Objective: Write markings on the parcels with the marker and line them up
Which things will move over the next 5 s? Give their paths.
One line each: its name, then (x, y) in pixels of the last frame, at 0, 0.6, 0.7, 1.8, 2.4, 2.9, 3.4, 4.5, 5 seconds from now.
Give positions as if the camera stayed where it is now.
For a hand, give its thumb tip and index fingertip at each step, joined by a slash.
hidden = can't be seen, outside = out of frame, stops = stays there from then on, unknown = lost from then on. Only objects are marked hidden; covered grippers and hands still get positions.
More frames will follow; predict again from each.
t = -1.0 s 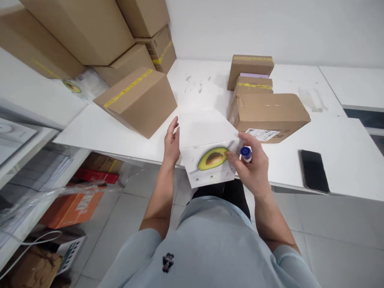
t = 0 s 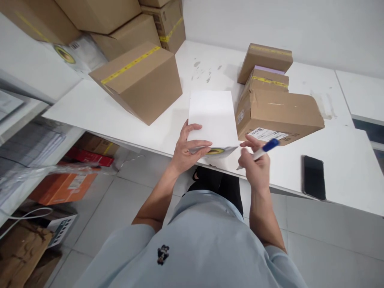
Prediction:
white marker with blue cap: (259, 153) (258, 133) (257, 129) (258, 134) (253, 140) (252, 141) (296, 150) (255, 159) (255, 159)
left hand: (210, 148)/(210, 144) (214, 149)/(209, 143) (213, 150)/(208, 143) (206, 150)/(204, 146) (206, 152)/(203, 145) (206, 151)/(203, 145) (205, 150)/(202, 145) (213, 153)/(208, 148) (210, 153)/(207, 148)
right hand: (244, 149)/(245, 139) (239, 133)/(242, 125) (237, 129)/(238, 126) (221, 142)/(222, 139) (213, 145)/(211, 145) (212, 146)/(211, 144) (269, 148)/(261, 150) (298, 170)/(330, 176) (295, 172)/(314, 177)

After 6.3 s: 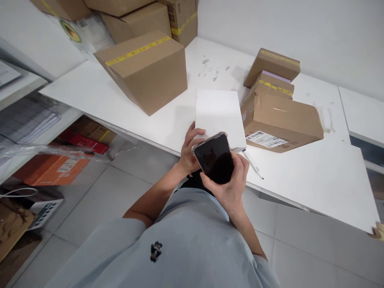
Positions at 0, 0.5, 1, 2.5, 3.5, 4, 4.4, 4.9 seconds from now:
white box with avocado print: (220, 120) hidden hidden (207, 119) (168, 86) stops
white marker with blue cap: (253, 164) (253, 164) (253, 164) (253, 164) (266, 163) (322, 156) (298, 172) (272, 175)
black smartphone: (215, 159) (214, 158) (216, 158) (305, 187) stops
long cardboard box with wide yellow tape: (281, 123) (281, 123) (281, 123) (281, 123) (281, 123) (281, 123) (261, 138) (233, 133)
right hand: (205, 171)/(227, 152) (203, 170)/(229, 147) (205, 169)/(229, 149) (264, 166)/(272, 164) (263, 168)/(262, 166) (323, 145)/(311, 147) (293, 165)/(281, 165) (257, 168)/(251, 165)

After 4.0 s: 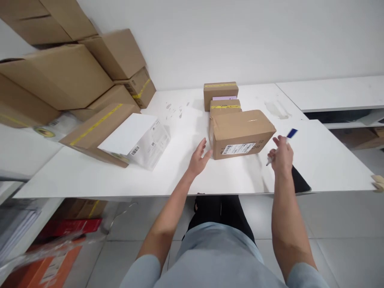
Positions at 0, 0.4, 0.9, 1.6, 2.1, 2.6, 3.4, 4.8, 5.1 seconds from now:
white marker with blue cap: (282, 146) (270, 170) (255, 182) (246, 190) (251, 186) (244, 185) (259, 171) (261, 168) (265, 169)
long cardboard box with wide yellow tape: (241, 134) (229, 153) (206, 158) (206, 157) (210, 155) (206, 155) (217, 153) (219, 157) (224, 159)
left hand: (212, 150)/(206, 139) (193, 164)/(194, 154) (166, 159)/(172, 155) (161, 160)/(173, 152) (166, 161)/(173, 150) (162, 161)/(172, 152) (190, 172)/(182, 157) (184, 172)/(180, 161) (190, 180)/(183, 166)
right hand: (281, 136)/(276, 139) (266, 163)/(261, 166) (239, 180)/(236, 178) (230, 192)/(232, 177) (235, 187)/(238, 171) (232, 185)/(233, 172) (245, 170)/(245, 161) (254, 167)/(249, 161) (260, 166)/(257, 162)

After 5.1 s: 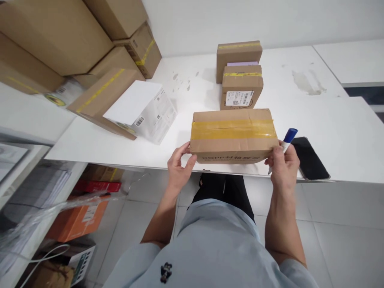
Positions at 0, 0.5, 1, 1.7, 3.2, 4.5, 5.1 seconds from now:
white marker with blue cap: (284, 147) (280, 143) (258, 147) (309, 167) (308, 150) (265, 133) (265, 133)
black smartphone: (311, 158) (311, 158) (311, 158) (311, 158) (311, 158) (303, 155) (276, 165)
long cardboard box with wide yellow tape: (233, 136) (229, 135) (215, 133) (211, 129) stops
left hand: (194, 156)/(188, 141) (195, 146)/(196, 134) (205, 140)/(203, 127) (237, 154)/(239, 151) (238, 154)/(241, 152) (245, 149)/(243, 146) (244, 150)/(243, 146)
right hand: (275, 146)/(271, 143) (267, 145)/(271, 135) (245, 158)/(249, 136) (323, 156)/(284, 150) (263, 145)/(257, 146) (289, 156)/(308, 153) (271, 171)/(273, 157)

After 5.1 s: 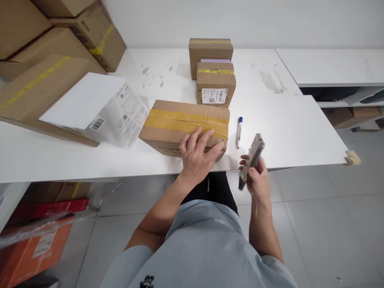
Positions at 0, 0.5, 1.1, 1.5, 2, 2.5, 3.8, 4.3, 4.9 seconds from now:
black smartphone: (251, 161) (241, 172) (222, 156) (223, 153) (223, 151) (223, 151) (278, 153) stops
long cardboard box with wide yellow tape: (185, 129) (185, 128) (185, 128) (185, 129) (185, 128) (185, 129) (193, 126) (144, 120) (132, 114)
left hand: (222, 149)/(220, 145) (223, 145)/(221, 140) (216, 145)/(217, 137) (214, 144)/(215, 133) (215, 145)/(216, 133) (214, 145)/(215, 134) (195, 154)/(196, 150) (120, 144)/(124, 140) (159, 160)/(166, 154)
right hand: (247, 167)/(249, 153) (231, 186)/(238, 162) (210, 170)/(234, 150) (209, 168)/(233, 146) stops

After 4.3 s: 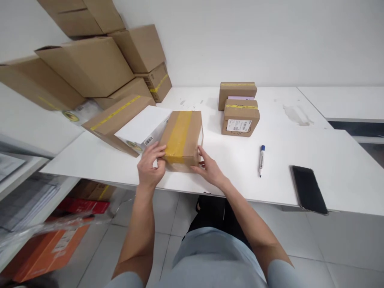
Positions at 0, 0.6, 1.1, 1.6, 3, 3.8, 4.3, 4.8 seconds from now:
long cardboard box with wide yellow tape: (182, 141) (174, 135) stops
small printed cardboard box with yellow tape: (241, 118) (240, 115) (233, 130) (229, 136) (223, 154) (230, 160) (232, 170) (236, 163)
left hand: (163, 157)/(167, 155) (187, 176)/(195, 171) (208, 150)/(205, 143) (208, 145)/(211, 142) (215, 181)/(219, 167) (204, 163)/(202, 150) (206, 168)/(199, 152) (213, 175)/(206, 158)
right hand: (191, 167)/(198, 144) (225, 117)/(233, 111) (244, 143)/(247, 136) (251, 149)/(247, 143) (250, 169)/(241, 167) (247, 169)/(252, 154) (258, 182)/(258, 165) (259, 181)/(247, 164)

